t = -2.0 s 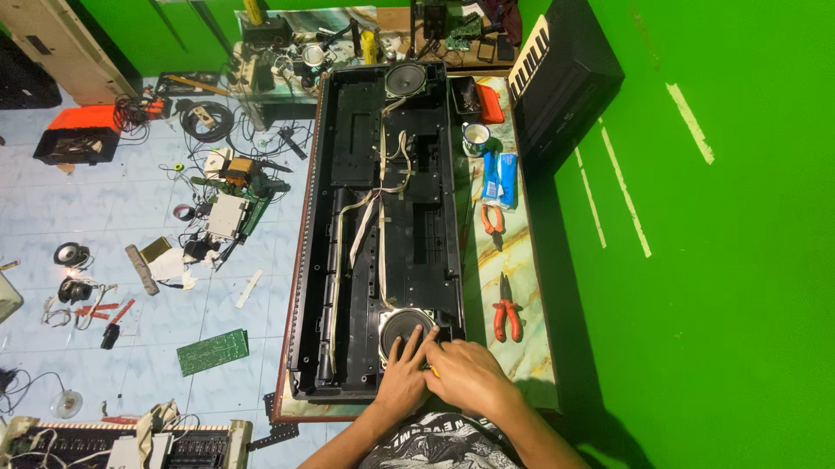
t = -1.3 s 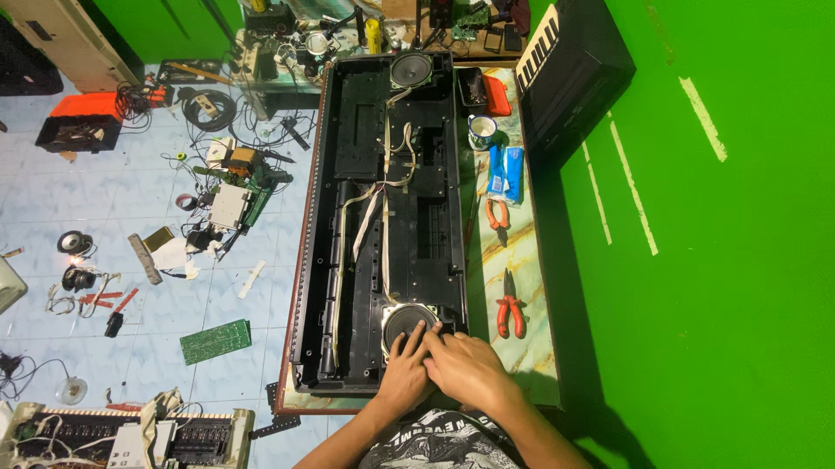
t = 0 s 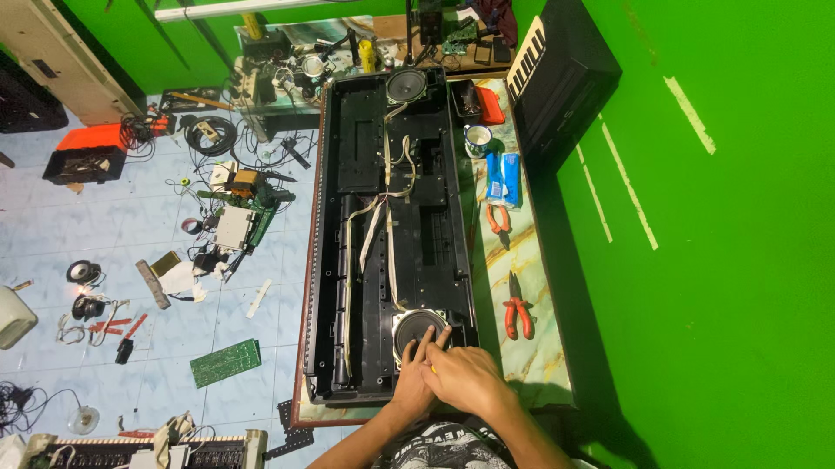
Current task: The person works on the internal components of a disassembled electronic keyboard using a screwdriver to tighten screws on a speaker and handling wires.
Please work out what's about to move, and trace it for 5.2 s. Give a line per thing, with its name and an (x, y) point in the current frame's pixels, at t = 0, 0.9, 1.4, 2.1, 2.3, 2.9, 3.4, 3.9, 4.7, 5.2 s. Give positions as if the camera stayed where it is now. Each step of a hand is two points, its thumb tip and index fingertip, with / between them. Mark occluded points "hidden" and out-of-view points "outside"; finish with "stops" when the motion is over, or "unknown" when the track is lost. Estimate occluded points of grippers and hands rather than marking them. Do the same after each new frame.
left hand: (445, 374)/(451, 355) (437, 378)/(434, 371) (440, 376)/(446, 356) (439, 382)/(438, 366) (440, 381)/(445, 358) (432, 384)/(438, 373) (435, 387)/(431, 379) (433, 385)/(431, 372) (436, 384)/(437, 366) (435, 384)/(431, 373)
right hand: (423, 369)/(439, 364) (439, 357)/(445, 335) (431, 365)/(443, 337) (433, 359)/(449, 346) (430, 363)/(438, 351) (434, 350)/(451, 341) (448, 382)/(442, 355) (436, 363)/(439, 343) (436, 371)/(437, 348) (439, 377)/(435, 356)

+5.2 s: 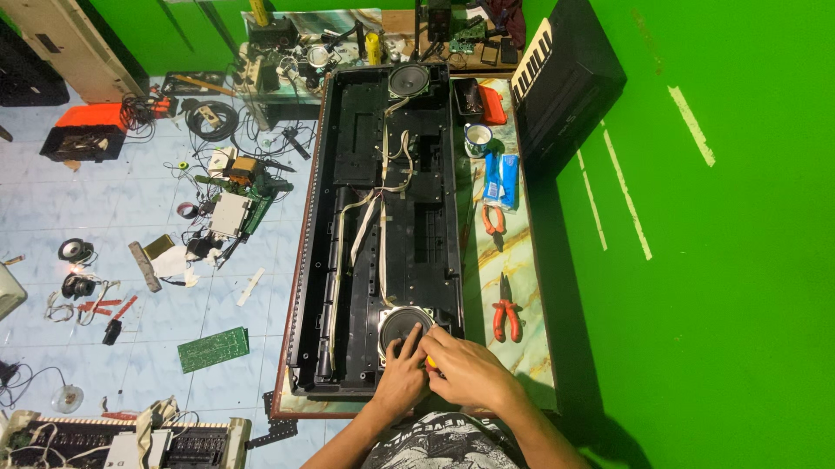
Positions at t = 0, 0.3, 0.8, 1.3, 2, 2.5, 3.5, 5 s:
red screwdriver with yellow cap: (432, 362) (442, 350) (444, 312) (424, 336) (419, 341) (420, 327) (411, 320) (411, 320)
left hand: (429, 380)/(425, 368) (434, 382)/(431, 363) (429, 368)/(425, 362) (420, 354)/(416, 348) (423, 355)/(420, 345) (412, 350)/(413, 346) (237, 387)/(216, 374) outside
right hand: (433, 373)/(430, 352) (436, 359)/(435, 342) (450, 323)/(461, 309) (434, 352)/(441, 340) (430, 361)/(428, 340) (417, 355)/(417, 344) (289, 337)/(290, 330) outside

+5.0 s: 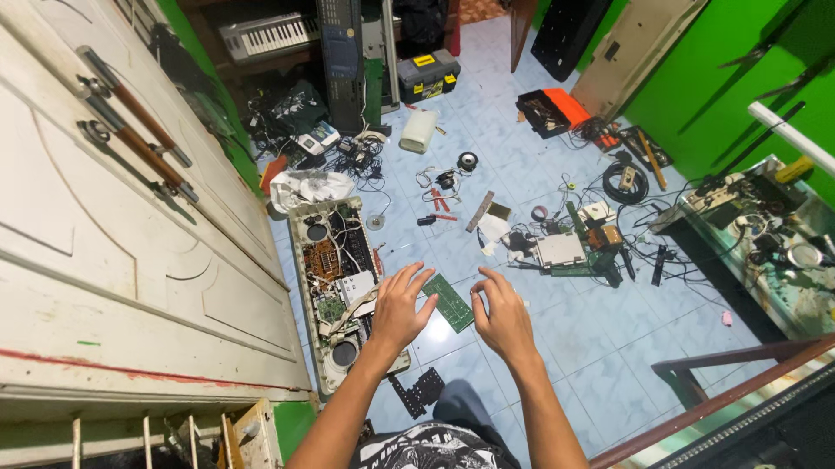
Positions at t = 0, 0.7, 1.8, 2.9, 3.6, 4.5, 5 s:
left hand: (436, 298)/(431, 271) (512, 207)/(509, 181) (686, 160)/(699, 142) outside outside outside outside
right hand: (475, 295)/(477, 291) (550, 204)/(549, 201) (705, 178)/(705, 181) outside outside outside outside

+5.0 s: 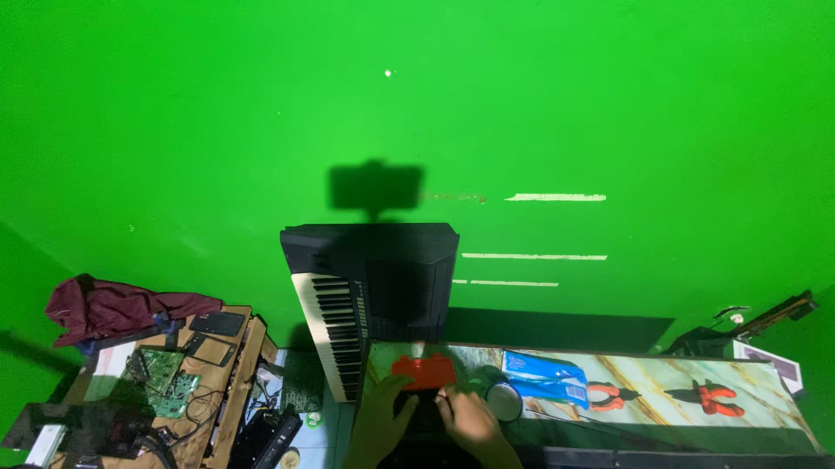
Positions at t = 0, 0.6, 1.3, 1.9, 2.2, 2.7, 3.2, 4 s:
left hand: (419, 401)/(412, 378) (417, 399)/(411, 380) (421, 405)/(416, 384) outside outside outside outside outside
right hand: (443, 403)/(442, 405) (440, 401)/(446, 403) (446, 413)/(445, 400) outside outside outside outside outside

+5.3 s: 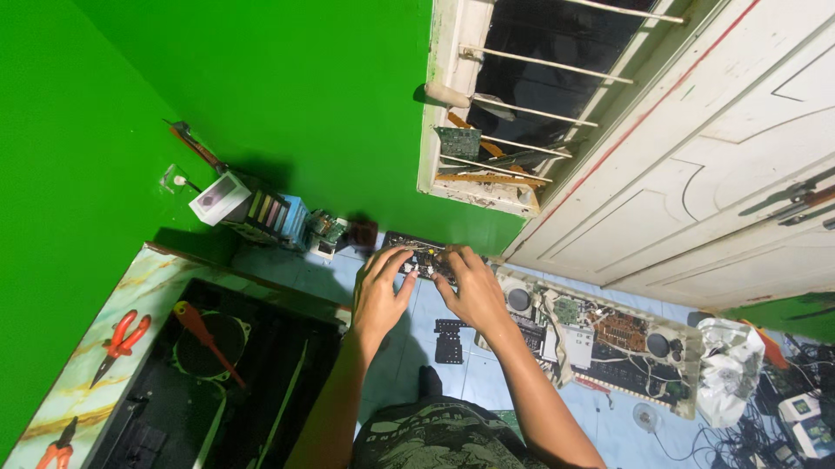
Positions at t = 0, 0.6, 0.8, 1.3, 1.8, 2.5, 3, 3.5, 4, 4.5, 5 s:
red screwdriver with yellow cap: (206, 340) (206, 340) (206, 340) (206, 340) (206, 340) (206, 340) (206, 340) (206, 340) (242, 304) (255, 290) (255, 300)
left hand: (414, 272)/(408, 251) (428, 216)/(421, 197) (428, 188)/(421, 168) (402, 125)/(393, 105) (355, 108)/(342, 93) (217, 218)/(192, 218) (178, 305)/(155, 318) (197, 310)/(182, 327) (213, 306)/(194, 316) (231, 301)/(213, 313) (228, 301)/(218, 309)
right hand: (436, 278)/(444, 258) (447, 217)/(450, 201) (445, 187)/(449, 170) (415, 125)/(417, 112) (369, 104)/(363, 92) (212, 196)/(194, 185) (176, 282)/(154, 283) (180, 297)/(164, 304) (196, 297)/(185, 306) (219, 296)/(216, 302) (200, 286)/(195, 292)

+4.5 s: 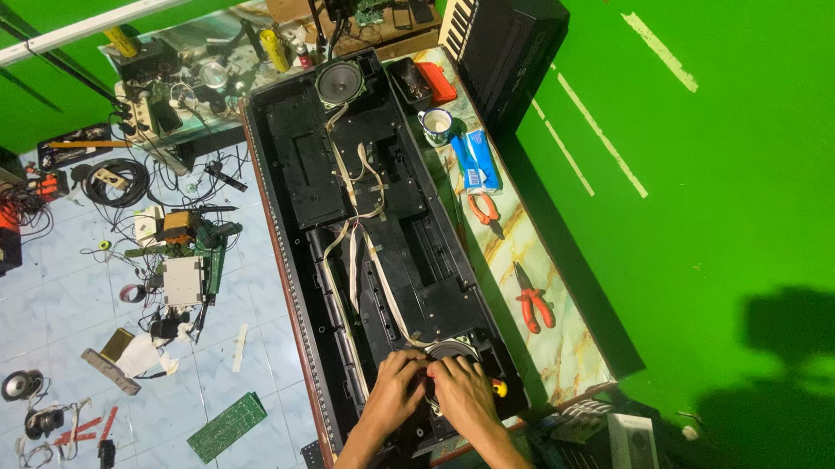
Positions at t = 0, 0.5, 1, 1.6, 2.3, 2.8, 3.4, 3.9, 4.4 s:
red screwdriver with yellow cap: (459, 379) (436, 385) (418, 449) (410, 462) (468, 448) (502, 439) (498, 430) stops
left hand: (422, 386)/(425, 365) (416, 390)/(418, 376) (404, 428)/(405, 411) (393, 454)/(401, 433) (450, 450)/(452, 432) (465, 443)/(468, 425) (469, 443)/(468, 430) (468, 442)/(473, 428) (469, 443)/(475, 428)
right hand: (438, 380)/(435, 374) (434, 394)/(435, 383) (385, 468)/(393, 452) outside/(396, 459) (451, 462)/(468, 455) (491, 456)/(506, 443) (487, 446)/(498, 429) stops

